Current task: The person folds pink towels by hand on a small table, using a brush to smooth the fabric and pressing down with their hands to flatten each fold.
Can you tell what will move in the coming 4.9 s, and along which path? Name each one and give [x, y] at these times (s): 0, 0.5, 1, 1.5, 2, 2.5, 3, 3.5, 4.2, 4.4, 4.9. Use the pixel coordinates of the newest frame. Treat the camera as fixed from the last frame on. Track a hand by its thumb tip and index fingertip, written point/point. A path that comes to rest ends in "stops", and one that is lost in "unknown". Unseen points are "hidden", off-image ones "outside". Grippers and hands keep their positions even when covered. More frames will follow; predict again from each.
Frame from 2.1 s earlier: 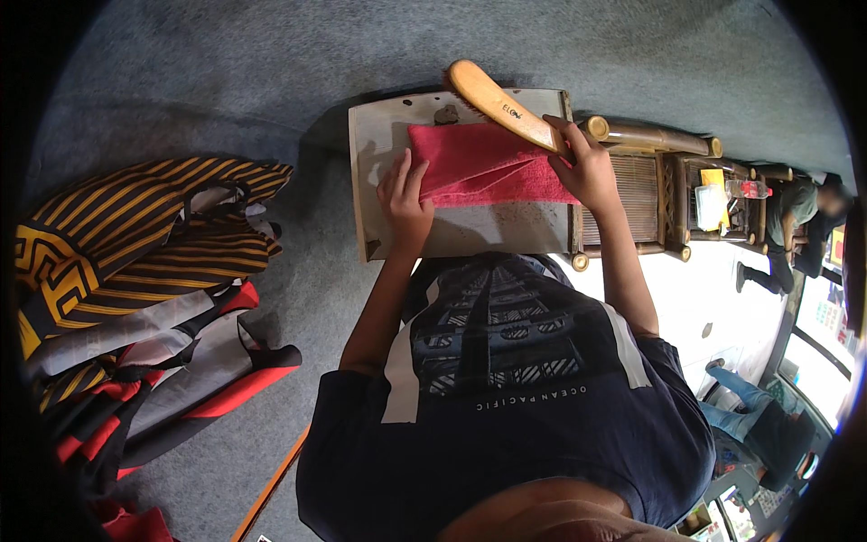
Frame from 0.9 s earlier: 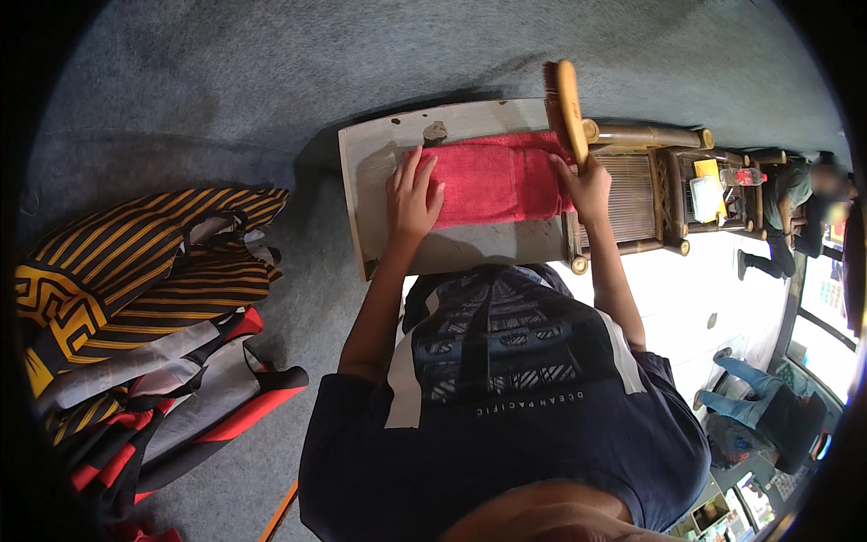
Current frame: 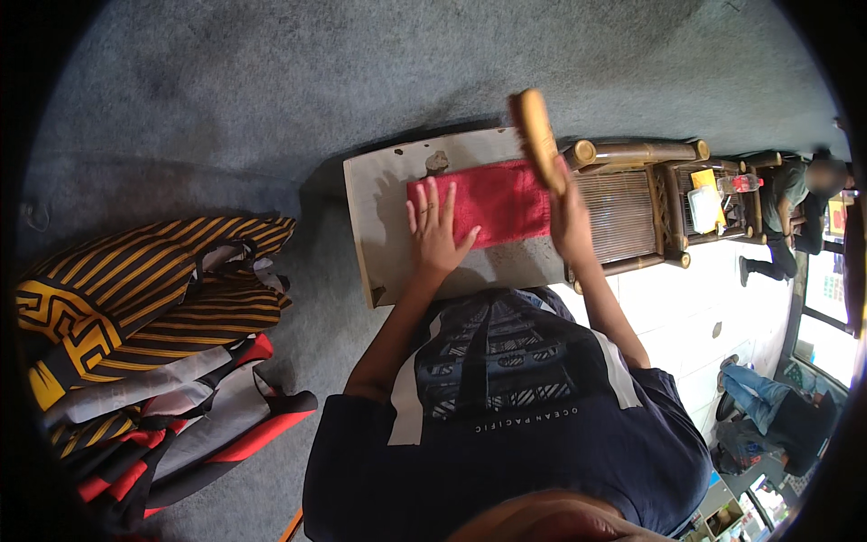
pink towel: [485, 203] [485, 203] [485, 203] [483, 205] [494, 202] [490, 205] [477, 205] [415, 223] [480, 199] [492, 201] [483, 203]
wooden brush with orange bristles: [542, 149] [553, 208] [531, 209] [567, 238] [471, 226] [615, 207] [622, 186] [608, 167] [629, 186] [617, 183] [532, 203]
left hand: [477, 227]/[448, 183] [484, 227]/[471, 185] [464, 225]/[453, 187] [435, 220]/[414, 197] [425, 205]/[414, 199] [424, 206]/[412, 207] [386, 208]/[380, 210] [316, 224]/[317, 228] [542, 194]/[528, 181] [508, 200]/[499, 173] [477, 219]/[463, 183]
right hand: [548, 195]/[557, 164] [566, 259]/[555, 222] [548, 261]/[542, 234] [573, 284]/[575, 253] [505, 272]/[492, 236] [609, 246]/[622, 220] [615, 233]/[628, 205] [608, 213]/[616, 185] [619, 229]/[632, 201] [603, 235]/[614, 205] [564, 251]/[553, 209]

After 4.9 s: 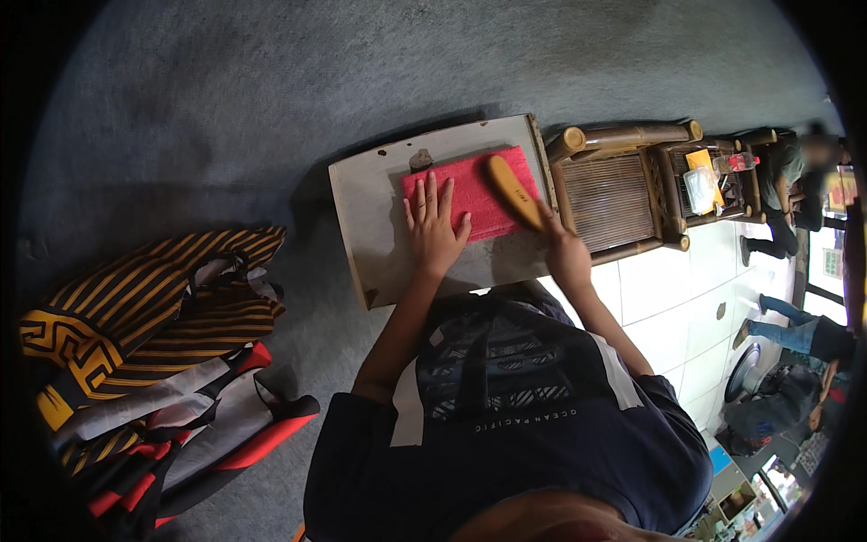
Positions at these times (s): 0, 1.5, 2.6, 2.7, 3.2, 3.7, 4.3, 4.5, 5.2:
pink towel: [470, 198] [442, 255] [452, 247] [454, 243] [445, 201] [449, 194] [457, 218] [453, 207] [456, 204]
left hand: [465, 215]/[448, 179] [420, 270]/[407, 246] [441, 266]/[427, 238] [444, 265]/[435, 237] [429, 218]/[419, 198] [425, 226]/[422, 208] [429, 231]/[424, 224] [426, 208]/[405, 194] [452, 206]/[440, 179]
right hand: [556, 242]/[541, 199] [471, 262]/[475, 192] [476, 259]/[466, 231] [473, 246]/[468, 220] [465, 204]/[465, 197] [478, 217]/[469, 193] [483, 227]/[493, 218] [478, 201]/[492, 194] [462, 197]/[463, 170]

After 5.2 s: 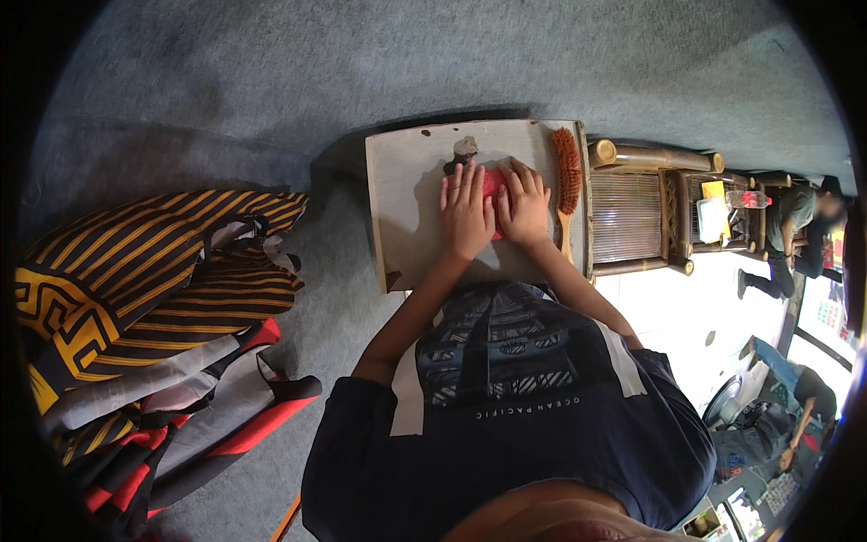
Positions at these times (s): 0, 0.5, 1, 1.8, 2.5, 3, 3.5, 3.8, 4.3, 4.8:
pink towel: [493, 196] [490, 201] [493, 221] [471, 209] [434, 187] [441, 175] [434, 166] [416, 148] stops
left hand: [489, 198]/[480, 169] [473, 212]/[444, 191] [471, 230]/[461, 203] [438, 218]/[450, 197] [449, 212]/[448, 179] [453, 207]/[442, 172] [423, 195]/[432, 173] [409, 176]/[413, 154] [434, 176]/[435, 148] [456, 198]/[446, 166]
right hand: [500, 191]/[505, 164] [506, 207]/[537, 182] [514, 231]/[518, 192] [510, 217]/[499, 202] [473, 198]/[473, 176] [459, 202]/[462, 169] [458, 203]/[442, 176] [441, 178]/[422, 152] [498, 238]/[489, 225] [542, 246]/[529, 238]

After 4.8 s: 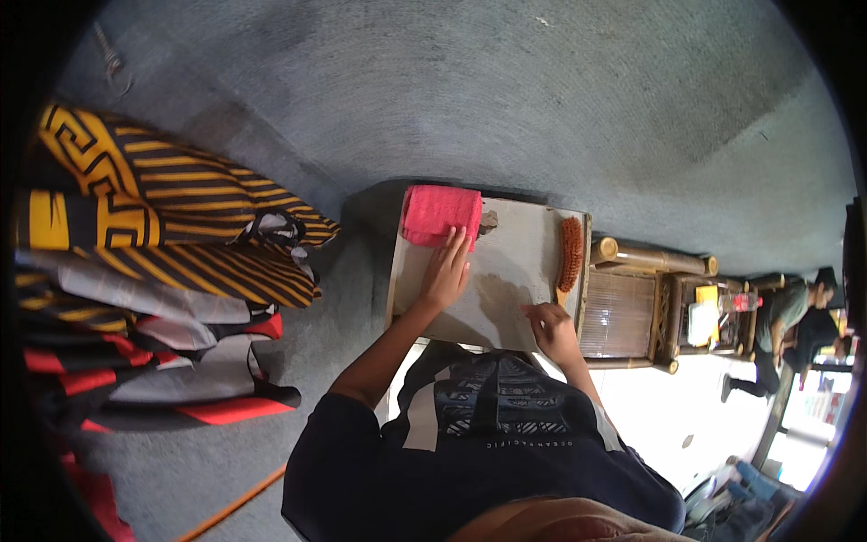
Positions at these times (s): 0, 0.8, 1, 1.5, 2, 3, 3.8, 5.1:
wooden brush with orange bristles: [570, 268] [570, 268] [570, 268] [570, 268] [570, 268] [570, 268] [570, 268] [561, 342]
pink towel: hidden hidden hidden hidden hidden hidden [421, 432] [543, 394]
left hand: [468, 264]/[466, 234] [487, 307]/[477, 280] [486, 336]/[488, 316] unknown
right hand: [536, 318]/[526, 309] [519, 320]/[509, 316] [479, 332]/[464, 332] [71, 301]/[62, 312] unknown

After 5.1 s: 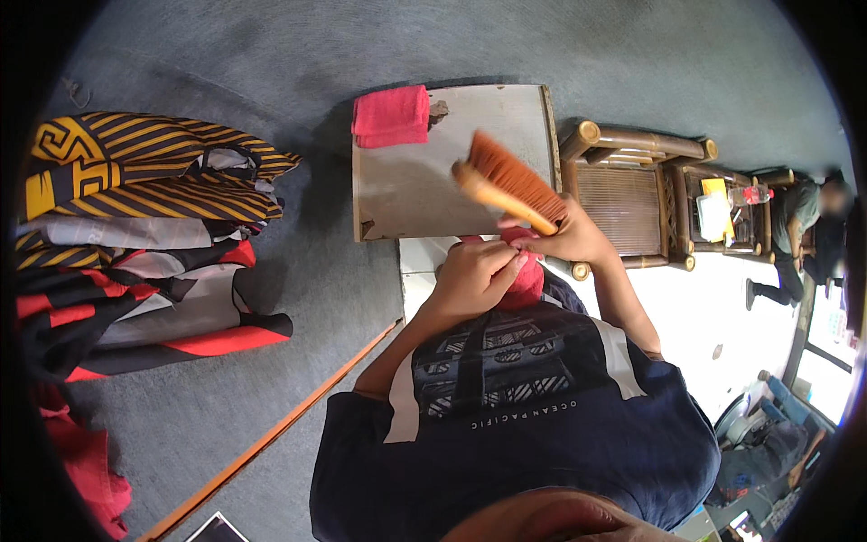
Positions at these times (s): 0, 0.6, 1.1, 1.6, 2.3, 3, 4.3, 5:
wooden brush with orange bristles: [512, 192] [517, 157] [573, 117] [696, 124] [664, 142] [637, 151] [546, 189] [454, 233]
pink towel: [520, 271] [520, 256] [498, 222] [449, 203] [440, 238] [455, 255] [470, 193] [470, 193]
left hand: [518, 260]/[515, 255] [507, 226]/[505, 230] [461, 223]/[454, 223] [313, 222]/[317, 201] [287, 235]/[283, 229] [309, 248]/[311, 245] [437, 197]/[428, 160] [437, 195]/[430, 160]
right hand: [519, 243]/[506, 219] [536, 223]/[528, 212] [543, 184]/[545, 166] [639, 165]/[649, 155] [644, 197]/[649, 200] [636, 208]/[637, 209] [563, 215]/[544, 240] [475, 253]/[473, 285]

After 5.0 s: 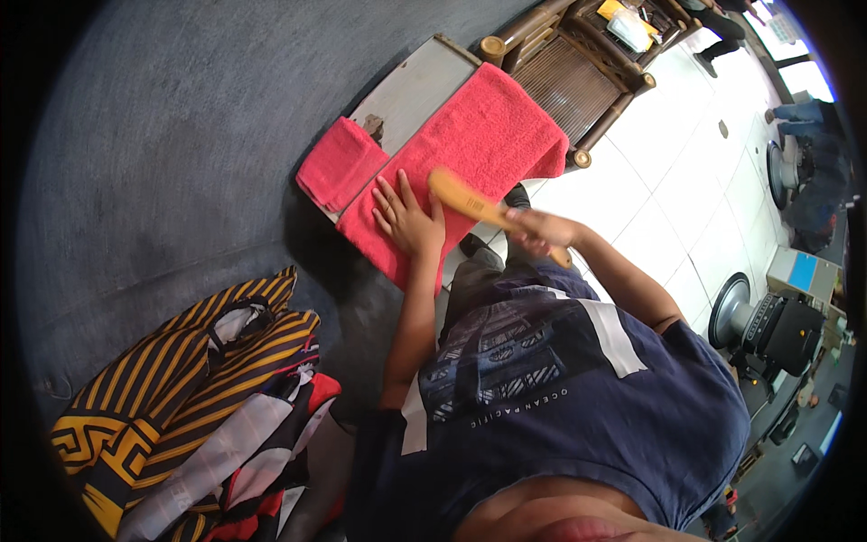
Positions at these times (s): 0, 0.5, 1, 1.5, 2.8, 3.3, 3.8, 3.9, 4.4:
wooden brush with orange bristles: [481, 207] [567, 105] [522, 109] [513, 105] [472, 169] [467, 178] [555, 136] [495, 184] [553, 140]
left hand: [430, 195]/[399, 172] [426, 195]/[395, 173] [415, 205]/[388, 182] [413, 210]/[387, 186] [421, 198]/[394, 175] [428, 198]/[398, 174] [417, 209]/[391, 185] [416, 208]/[390, 184] unknown
right hand: [507, 210]/[527, 238] [569, 127]/[572, 135] [539, 116]/[549, 134] [533, 114]/[536, 129] [521, 183]/[491, 175] [517, 206]/[491, 188] [567, 182]/[563, 173] [536, 220]/[526, 208] [565, 181]/[555, 160]

